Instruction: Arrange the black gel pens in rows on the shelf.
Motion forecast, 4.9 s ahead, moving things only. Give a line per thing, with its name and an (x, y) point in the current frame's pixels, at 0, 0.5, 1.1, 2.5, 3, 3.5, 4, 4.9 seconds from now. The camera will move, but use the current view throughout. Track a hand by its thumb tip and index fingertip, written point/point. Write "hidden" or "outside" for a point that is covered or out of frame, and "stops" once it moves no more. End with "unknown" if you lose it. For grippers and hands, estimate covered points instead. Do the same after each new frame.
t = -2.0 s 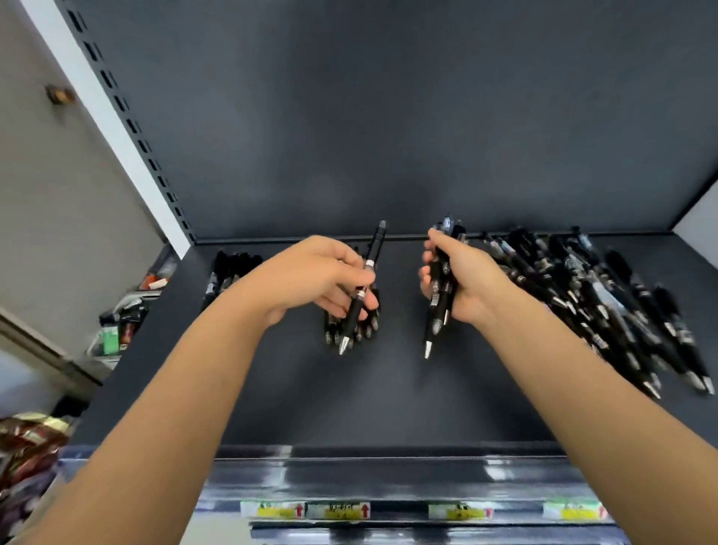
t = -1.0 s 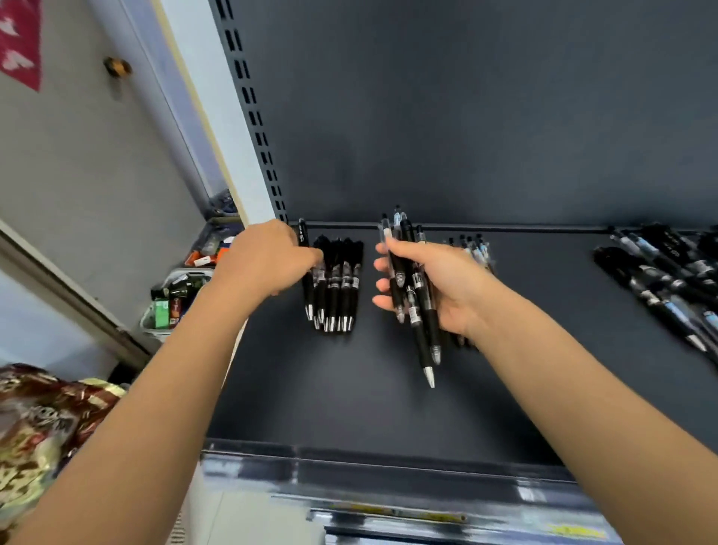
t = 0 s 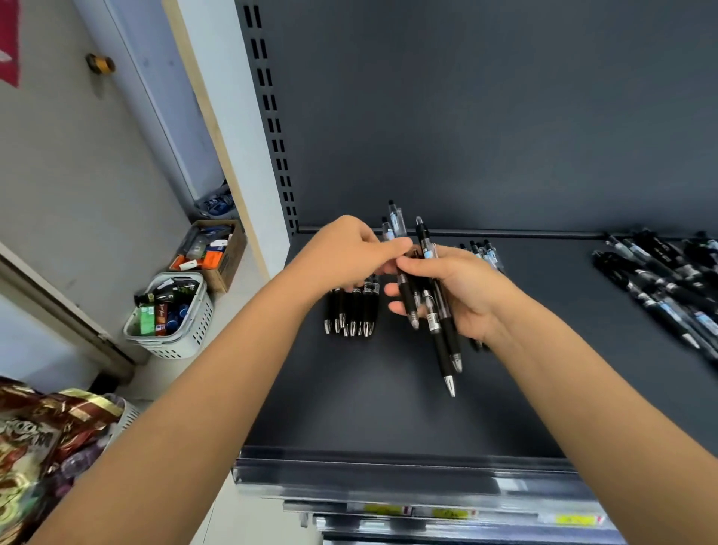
bunch of black gel pens: (432, 301) (558, 306) (575, 310) (440, 295) (420, 290) (407, 291) (411, 309) hidden
pair of clear-barrel gel pens: (402, 264) (474, 260) (505, 292) hidden hidden hidden hidden hidden
black gel pen with silver tip: (436, 334) (561, 331) (581, 326) (358, 279) (360, 271) (357, 281) (359, 294) hidden
black gel pen with silver tip: hidden hidden hidden (443, 288) (424, 283) (412, 279) (408, 277) (397, 287)
clear-barrel gel pen: hidden hidden hidden (432, 306) (413, 301) (403, 304) (410, 319) (494, 273)
left hand: (411, 238)/(386, 268) (473, 250)/(466, 260) (530, 265)/(486, 263) (391, 216)/(369, 247) (378, 243)/(355, 251) (379, 252)/(355, 234) (397, 238)/(387, 220) (520, 259)/(508, 263)
right hand: (394, 263)/(388, 259) (516, 257)/(504, 259) (535, 286)/(540, 271) (424, 276)/(416, 259) (403, 277)/(399, 259) (398, 270)/(394, 251) (408, 270)/(390, 246) (527, 245)/(500, 230)

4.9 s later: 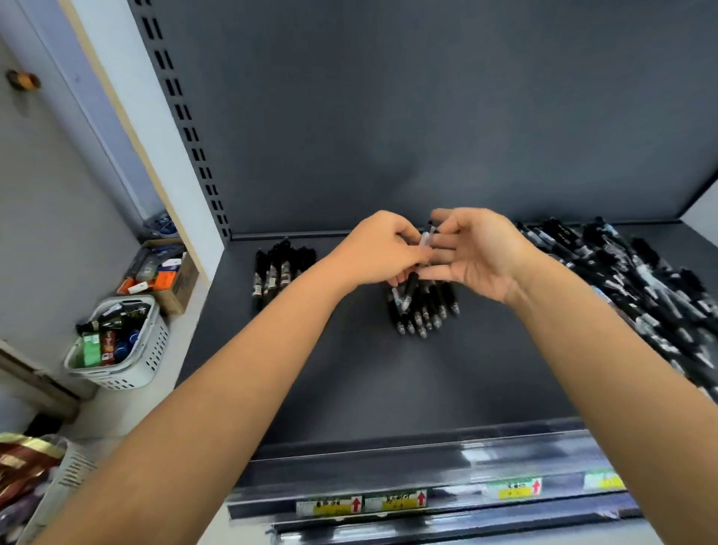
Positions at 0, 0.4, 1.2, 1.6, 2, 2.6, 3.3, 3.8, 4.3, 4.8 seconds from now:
clear-barrel gel pen: (416, 265) (440, 289) (456, 278) (464, 272) (464, 272) (464, 272) (464, 272) (464, 272) (464, 272) hidden
black gel pen with silver tip: hidden (717, 312) (717, 312) (717, 312) (698, 285) (706, 244) outside outside outside (614, 293)
bunch of black gel pens: hidden hidden hidden hidden hidden hidden outside outside outside (604, 258)
clear-barrel gel pen: hidden hidden hidden (693, 312) (693, 312) (693, 312) (711, 312) outside outside (606, 248)
left hand: (430, 249)/(423, 254) (446, 251)/(437, 260) (512, 248)/(471, 229) (674, 260)/(616, 243) (657, 257)/(610, 241) (641, 237)/(617, 226) (679, 274)/(633, 269) (711, 218)/(701, 226) (694, 214)/(675, 228) (612, 238)/(584, 242)
right hand: (435, 235)/(416, 224) (452, 244)/(441, 230) (540, 250)/(533, 232) (699, 280)/outside (673, 255)/(699, 264) (673, 216)/(674, 223) (703, 202)/(697, 227) outside/(685, 253) (705, 226)/(703, 237) (585, 234)/(574, 236)

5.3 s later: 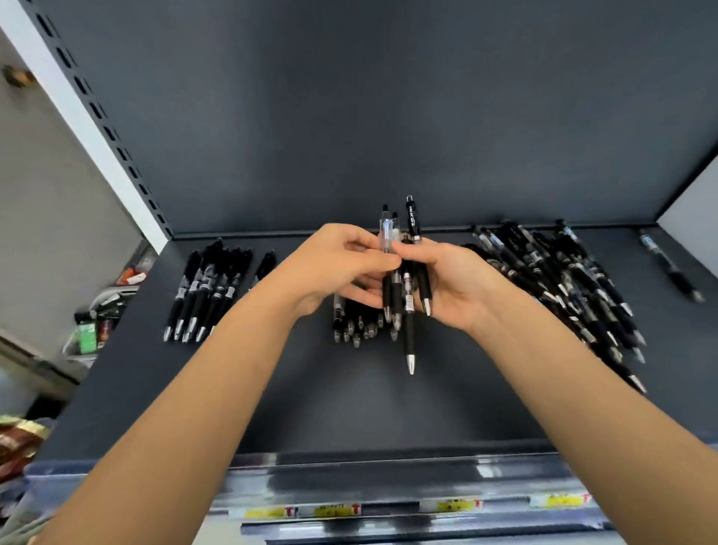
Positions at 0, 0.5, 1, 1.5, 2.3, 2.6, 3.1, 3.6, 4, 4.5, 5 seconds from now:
black gel pen with silver tip: (408, 309) (467, 299) (461, 301) (305, 282) (228, 299) hidden hidden hidden hidden hidden hidden
bunch of black gel pens: (404, 270) (478, 261) (466, 266) (343, 261) (246, 293) hidden hidden hidden hidden hidden hidden
clear-barrel gel pen: (386, 263) (394, 255) (404, 291) hidden hidden hidden hidden hidden hidden hidden hidden
clear-barrel gel pen: (670, 266) (670, 266) (670, 266) (670, 266) (670, 266) (670, 266) (647, 265) (625, 264) (606, 270) hidden hidden
bunch of black gel pens: hidden hidden hidden hidden hidden hidden hidden hidden hidden (612, 270) (662, 277)
left hand: (398, 263)/(396, 256) (406, 253)/(384, 254) (407, 249)/(390, 251) (315, 251)/(304, 268) (245, 254)/(225, 248) (277, 244)/(269, 231) (582, 270)/(549, 247) (625, 277)/(585, 256) (587, 258)/(573, 248) (592, 258)/(583, 247) (629, 293)/(607, 281)
right hand: (387, 251)/(364, 246) (443, 250)/(440, 251) (451, 267)/(440, 248) (319, 256)/(305, 250) (248, 281)/(260, 267) (289, 272)/(297, 254) (634, 276)/(641, 259) (658, 277)/(633, 252) (613, 260)/(607, 270) (578, 254)/(591, 262) (642, 228)/(639, 257)

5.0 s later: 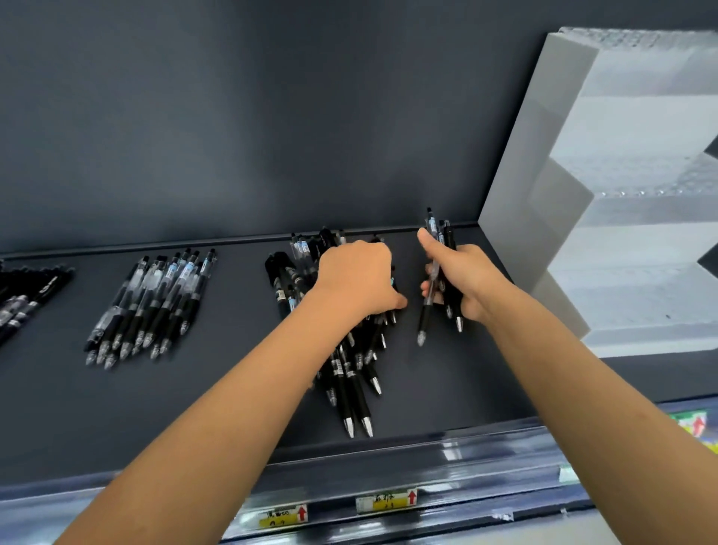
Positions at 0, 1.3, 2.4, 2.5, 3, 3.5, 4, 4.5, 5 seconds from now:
bunch of black gel pens: (441, 276) (190, 297) (191, 262) (189, 263) (215, 294) (249, 290) (188, 276) (230, 272) (235, 277)
clear-barrel gel pen: hidden (196, 328) (157, 294) (160, 297) (194, 294) (196, 294) hidden hidden hidden
clear-barrel gel pen: hidden (164, 257) (186, 240) (183, 238) (209, 285) (243, 284) (179, 268) (159, 259) (196, 295)
left hand: (407, 294)/(376, 284) (130, 251)/(118, 286) (158, 272)/(154, 271) (161, 268)/(157, 274) (183, 262)/(159, 255) (167, 249)/(161, 243) (149, 240)/(151, 255) (158, 251)/(154, 266) (208, 253)/(198, 251)
right hand: (418, 230)/(424, 258) (139, 255)/(159, 274) (169, 240)/(163, 254) (167, 240)/(159, 252) (188, 269)/(179, 273) (219, 272)/(226, 280) (174, 252)/(151, 253) (201, 253)/(201, 253) (225, 265)/(220, 255)

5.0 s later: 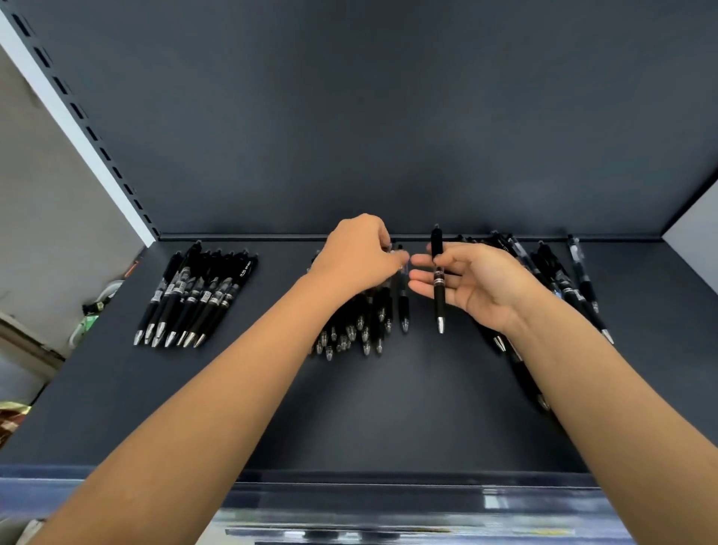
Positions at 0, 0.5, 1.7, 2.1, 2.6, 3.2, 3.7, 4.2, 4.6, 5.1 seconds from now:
bunch of black gel pens: (439, 279) (286, 277) hidden hidden hidden hidden hidden hidden hidden hidden
bunch of black gel pens: hidden hidden hidden hidden (583, 317) (619, 317) (653, 319) (687, 311) (700, 311) (681, 305)
left hand: (405, 252)/(390, 248) (262, 260)/(275, 245) (486, 290)/(456, 253) (587, 304)/(514, 258) (585, 342)/(539, 286) (590, 325)/(527, 276) (590, 284)/(572, 266) (600, 283)/(584, 273) (620, 276)/(582, 264) (625, 261)/(605, 254)
right hand: (432, 266)/(420, 255) (265, 264)/(264, 246) (530, 289)/(553, 286) (574, 275)/(591, 264) (573, 306)/(579, 287) (605, 316)/(623, 315) (599, 300)/(639, 311) (667, 296)/(683, 298) (677, 281)/(675, 291) (685, 256)/(651, 283)

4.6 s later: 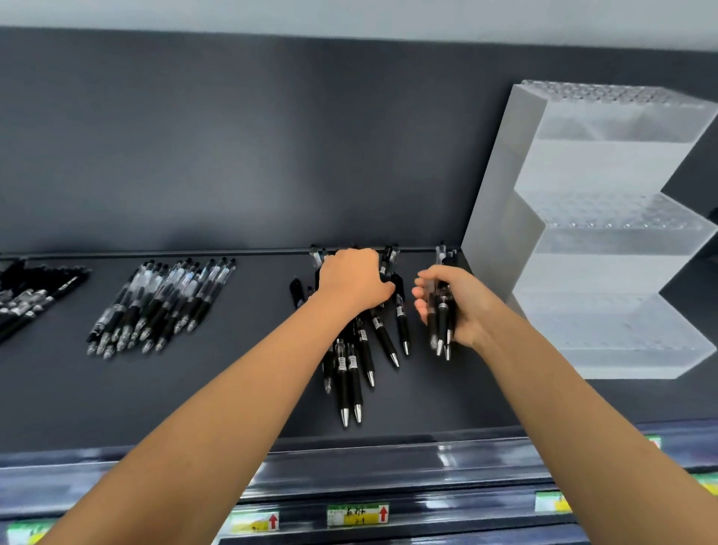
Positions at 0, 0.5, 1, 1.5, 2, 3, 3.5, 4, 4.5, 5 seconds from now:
bunch of black gel pens: (441, 303) (435, 300) (436, 295) (263, 301) (177, 283) (218, 283) (243, 289) (197, 280) outside (21, 311)
clear-barrel gel pen: hidden hidden (415, 306) (219, 318) (126, 283) (158, 317) hidden hidden hidden hidden
black gel pen with silver tip: hidden hidden hidden hidden hidden hidden hidden (186, 282) outside (14, 306)
left hand: (392, 278)/(371, 270) (395, 265)/(387, 260) (413, 274)/(399, 294) (237, 288)/(207, 317) (149, 256)/(138, 275) (178, 252)/(167, 273) (191, 257)/(179, 274) (180, 252)/(168, 267) outside (24, 264)/(29, 253)
right hand: (416, 278)/(414, 286) (424, 258)/(407, 281) (425, 261)/(410, 273) (221, 276)/(215, 288) (152, 253)/(140, 259) (200, 268)/(180, 265) (214, 269)/(209, 274) (178, 268)/(172, 268) outside (10, 292)/(40, 262)

